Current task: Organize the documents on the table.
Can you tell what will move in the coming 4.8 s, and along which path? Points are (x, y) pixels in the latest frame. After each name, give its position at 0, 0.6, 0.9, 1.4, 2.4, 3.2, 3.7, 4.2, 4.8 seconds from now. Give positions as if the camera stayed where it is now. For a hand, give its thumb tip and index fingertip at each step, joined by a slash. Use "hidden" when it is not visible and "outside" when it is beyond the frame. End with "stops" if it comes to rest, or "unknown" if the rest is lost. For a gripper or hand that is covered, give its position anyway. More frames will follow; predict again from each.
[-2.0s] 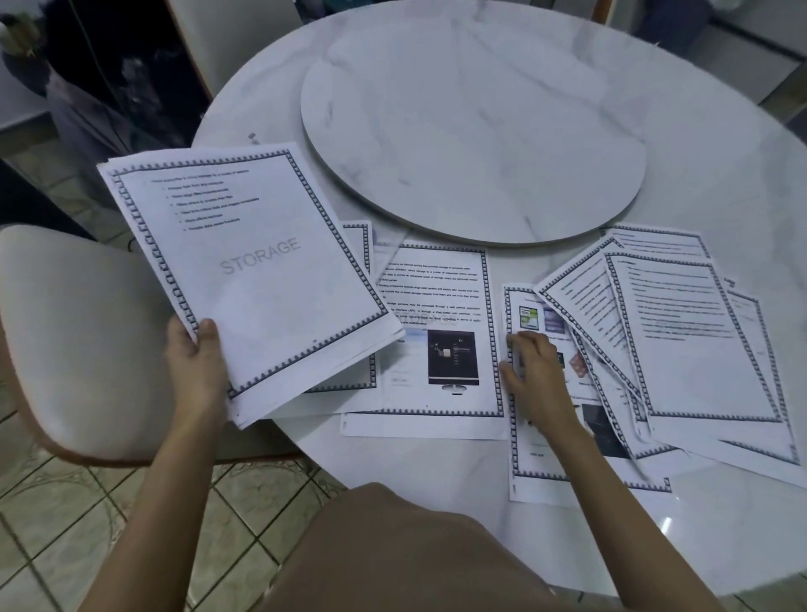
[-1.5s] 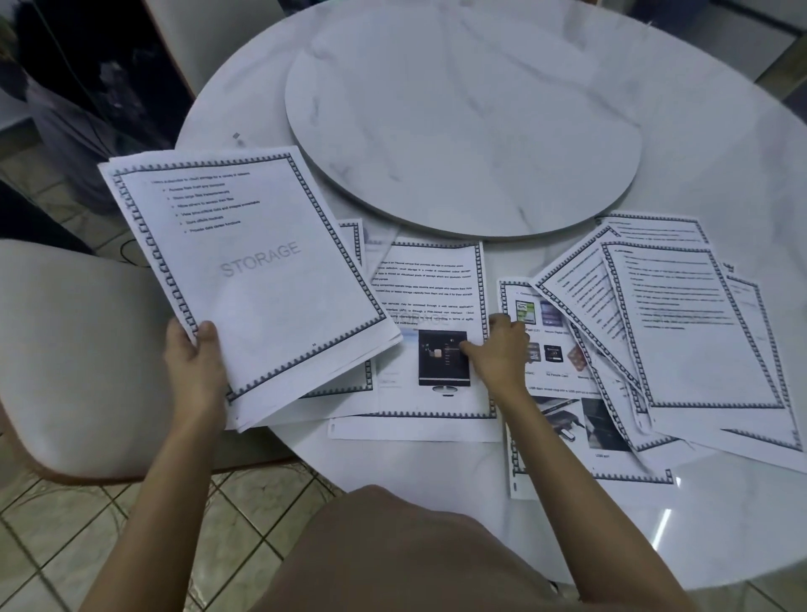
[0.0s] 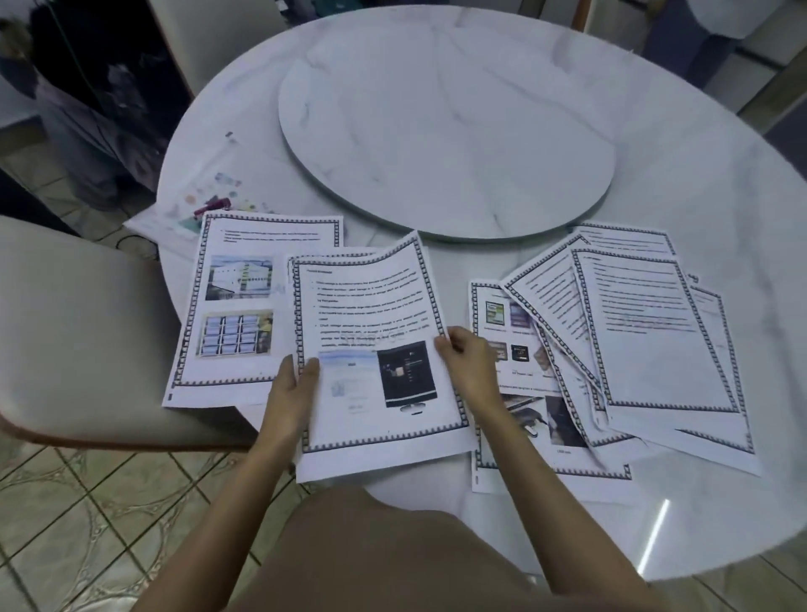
cloud storage sheet with monitor picture: (375, 353) (347, 370) (289, 366) (263, 334) (389, 349) hidden hidden hidden hidden
sheet with memory card pictures: (532, 381) (513, 370) (460, 346) (432, 355) (577, 275) (425, 369) (410, 341) (380, 328) (458, 341)
left hand: (311, 355)/(303, 343) (281, 388)/(281, 365) (222, 393)/(220, 363) (201, 359)/(199, 338) (329, 361)/(327, 341) (366, 367)/(347, 352) (347, 341)/(328, 327) (312, 324)/(318, 324) (209, 320)/(164, 310)
right hand: (438, 335)/(432, 341) (456, 358)/(463, 331) (400, 337)/(400, 313) (464, 343)/(503, 318) (658, 243)/(649, 255) (470, 328)/(468, 336) (467, 310)/(469, 308) (437, 301)/(434, 295) (502, 318)/(511, 316)

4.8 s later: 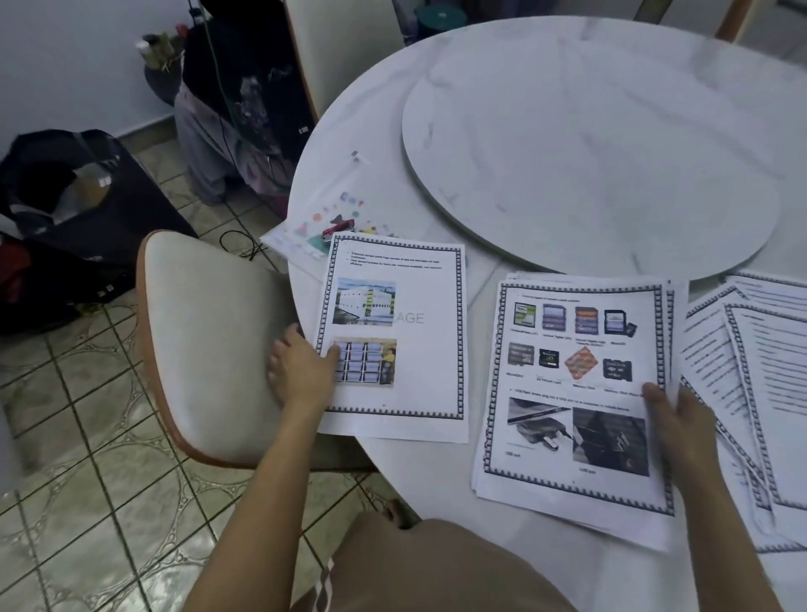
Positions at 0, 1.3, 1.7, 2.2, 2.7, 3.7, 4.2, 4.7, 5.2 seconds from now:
cloud storage sheet with monitor picture: hidden hidden hidden hidden hidden hidden hidden (457, 440) (417, 387)
sheet with memory card pictures: (580, 394) (601, 396) (664, 383) (642, 375) (606, 389) (530, 419) (524, 416) (546, 389) (600, 388)
enterprise storage sheet with two server photos: (395, 334) (392, 349) (439, 367) (470, 383) (470, 391) hidden hidden hidden hidden
left hand: (334, 343)/(293, 328) (318, 358)/(317, 352) (376, 367)/(371, 362) (435, 394)/(426, 379) (458, 408)/(453, 390) (462, 406)/(461, 385) (457, 409)/(457, 388) (433, 411)/(442, 400) (333, 397)/(341, 378)
right hand: (648, 382)/(653, 377) (683, 388)/(672, 384) (751, 381)/(737, 385) (732, 372)/(723, 365) (688, 379)/(671, 372) (611, 405)/(616, 387) (591, 405)/(600, 398) (633, 391)/(624, 387) (685, 398)/(678, 395)

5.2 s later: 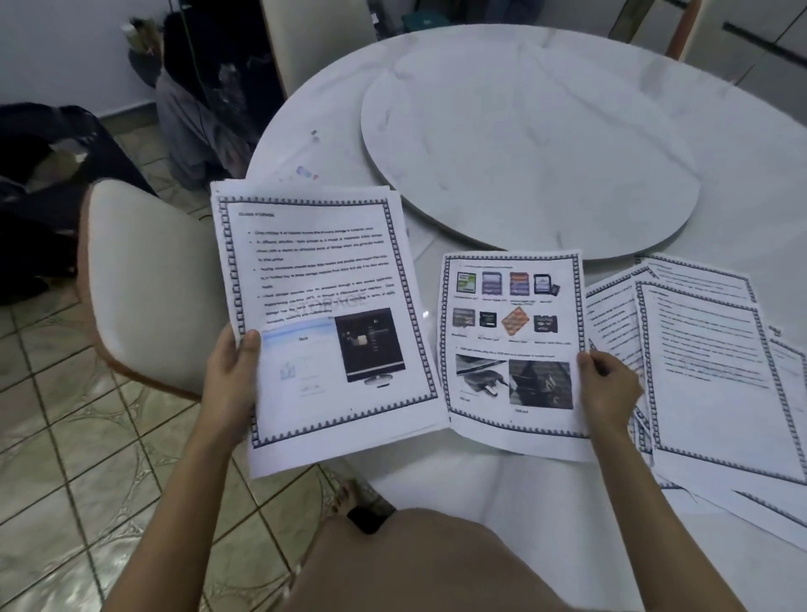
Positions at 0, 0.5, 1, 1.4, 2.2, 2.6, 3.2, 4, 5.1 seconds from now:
sheet with short bullet list and STORAGE watermark: hidden hidden hidden hidden (329, 368) (347, 351) (323, 316) (378, 324) (463, 308)
cloud storage sheet with monitor picture: (330, 322) (329, 315) (368, 325) (384, 341) (437, 341) (494, 336) (491, 350) (530, 336) (530, 336)
sheet with memory card pictures: (514, 347) (500, 357) (523, 353) (523, 353) (523, 353) (523, 353) hidden hidden hidden
left hand: (256, 329)/(265, 314) (257, 320)/(266, 304) (296, 327)/(302, 314) (302, 335)/(313, 322) (308, 359)/(309, 347) (289, 347)/(294, 333) (253, 326)/(255, 312) (299, 329)/(304, 314) (273, 331)/(287, 318)
right hand: (584, 355)/(582, 355) (561, 346)/(569, 335) (453, 333)/(463, 329) (465, 334)/(462, 333) (502, 336)/(506, 335) (571, 346)/(566, 344) (571, 355)/(571, 351) (458, 328)/(462, 338) (538, 325)/(538, 323)

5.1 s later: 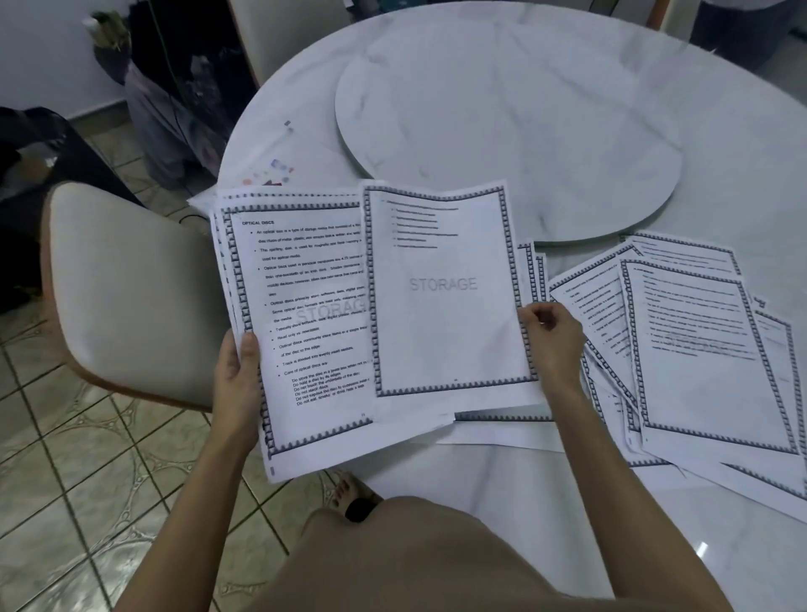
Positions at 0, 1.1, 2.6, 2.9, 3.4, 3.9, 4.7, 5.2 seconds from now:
sheet with short bullet list and STORAGE watermark: (446, 297) (466, 325) hidden hidden hidden hidden hidden hidden
optical discs text sheet: (313, 328) (292, 297) (497, 326) (483, 333) (519, 327) (519, 327) hidden hidden
sheet with blue table: hidden hidden (326, 312) (293, 293) (366, 301) (411, 305) (473, 345) (510, 406)
sheet with cassette tape pictures: hidden hidden hidden hidden hidden hidden (286, 298) (285, 260)
left hand: (250, 331)/(265, 317) (193, 313)/(211, 298) (240, 316)/(248, 298) (198, 306)/(204, 288) (271, 300)/(281, 284) (290, 305)/(305, 290) (199, 313)/(220, 307) (188, 285)/(209, 277)
right hand: (522, 310)/(523, 308) (524, 313)/(521, 303) (557, 338)/(555, 334) (558, 342)/(568, 328) (451, 299)/(460, 287) (486, 314)/(491, 314) (542, 328)/(543, 322) (459, 295)/(456, 288)

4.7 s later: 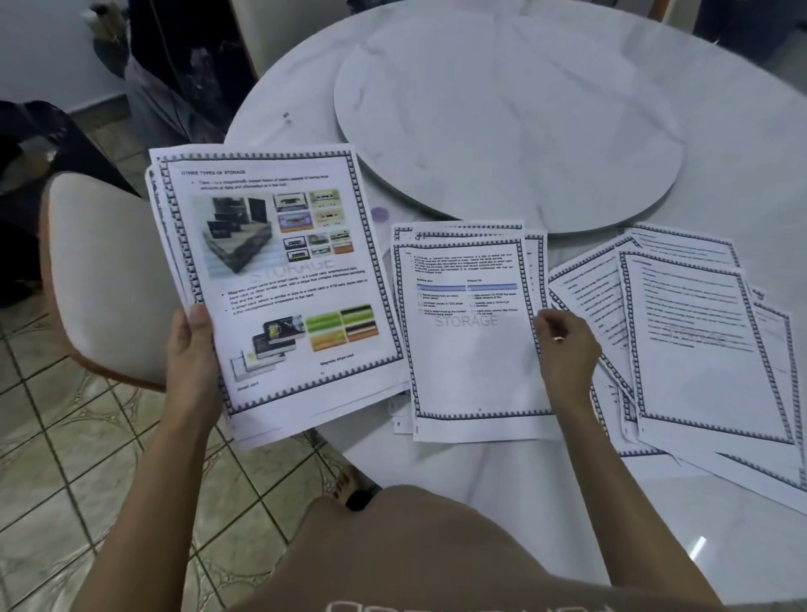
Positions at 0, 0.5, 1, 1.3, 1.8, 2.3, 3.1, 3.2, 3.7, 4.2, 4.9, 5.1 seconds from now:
enterprise storage sheet with two server photos: hidden hidden hidden hidden hidden hidden (328, 288) (337, 289) (320, 270) (349, 278) (454, 343) (459, 343)
sheet with blue table: (469, 334) (503, 391) (503, 391) (503, 391) (503, 391) (503, 391) hidden hidden hidden hidden hidden hidden
sheet with cassette tape pictures: (284, 288) (282, 249) (366, 268) (387, 271) (486, 272) (487, 318) (493, 235) stops
sheet with smart card and microfilm pictures: hidden hidden hidden hidden (325, 282) (310, 266) (441, 297) (457, 297) (483, 341) (497, 346) (542, 335) hidden
left hand: (197, 301)/(218, 296) (185, 273)/(206, 265) (262, 276)/(280, 268) (270, 284)/(294, 276) (246, 287)/(269, 281) (213, 285)/(229, 271) (306, 294)/(328, 287) (300, 295)/(322, 291) (247, 284)/(268, 277) (270, 289)/(286, 282) (398, 325)/(378, 310) (396, 325)/(376, 310)
right hand: (539, 319)/(541, 313) (456, 284)/(452, 277) (458, 284)/(470, 284) (480, 279)/(474, 286) (559, 295)/(560, 290) (550, 329)/(570, 316) (515, 296)/(511, 305) (528, 302)/(526, 311) (551, 330)/(551, 336) (512, 285)/(497, 288) (540, 348)/(556, 342) (532, 346)/(556, 341)

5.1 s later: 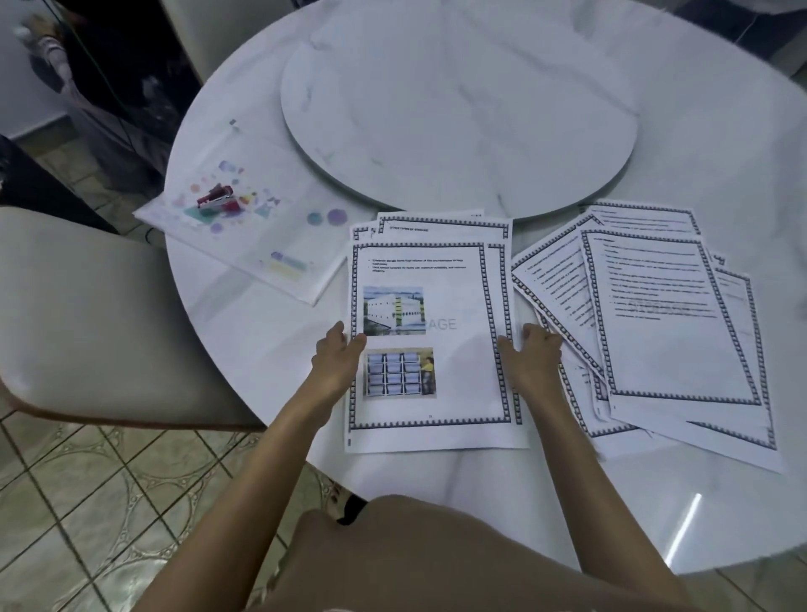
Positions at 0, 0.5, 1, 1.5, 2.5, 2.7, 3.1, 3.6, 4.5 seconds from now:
enterprise storage sheet with two server photos: (426, 341) (433, 368) (437, 220) (429, 244) (427, 254) (425, 258) (425, 278) (415, 338) (394, 342)
sheet with cassette tape pictures: (441, 228) (437, 248) (503, 14) hidden hidden hidden hidden hidden hidden
left hand: (359, 330)/(340, 316) (371, 346)/(373, 350) (344, 246)/(340, 212) (353, 271)/(343, 241) (348, 306)/(348, 282) (349, 310)/(348, 287) (354, 314)/(355, 288) (356, 351)/(358, 331) (331, 343)/(326, 331)
right hand: (499, 336)/(523, 328) (493, 340)/(491, 332) (521, 247)/(526, 228) (518, 261)/(521, 249) (503, 296)/(495, 302) (505, 300)/(494, 305) (502, 305)/(494, 321) (493, 338)/(486, 336) (482, 350)/(475, 337)

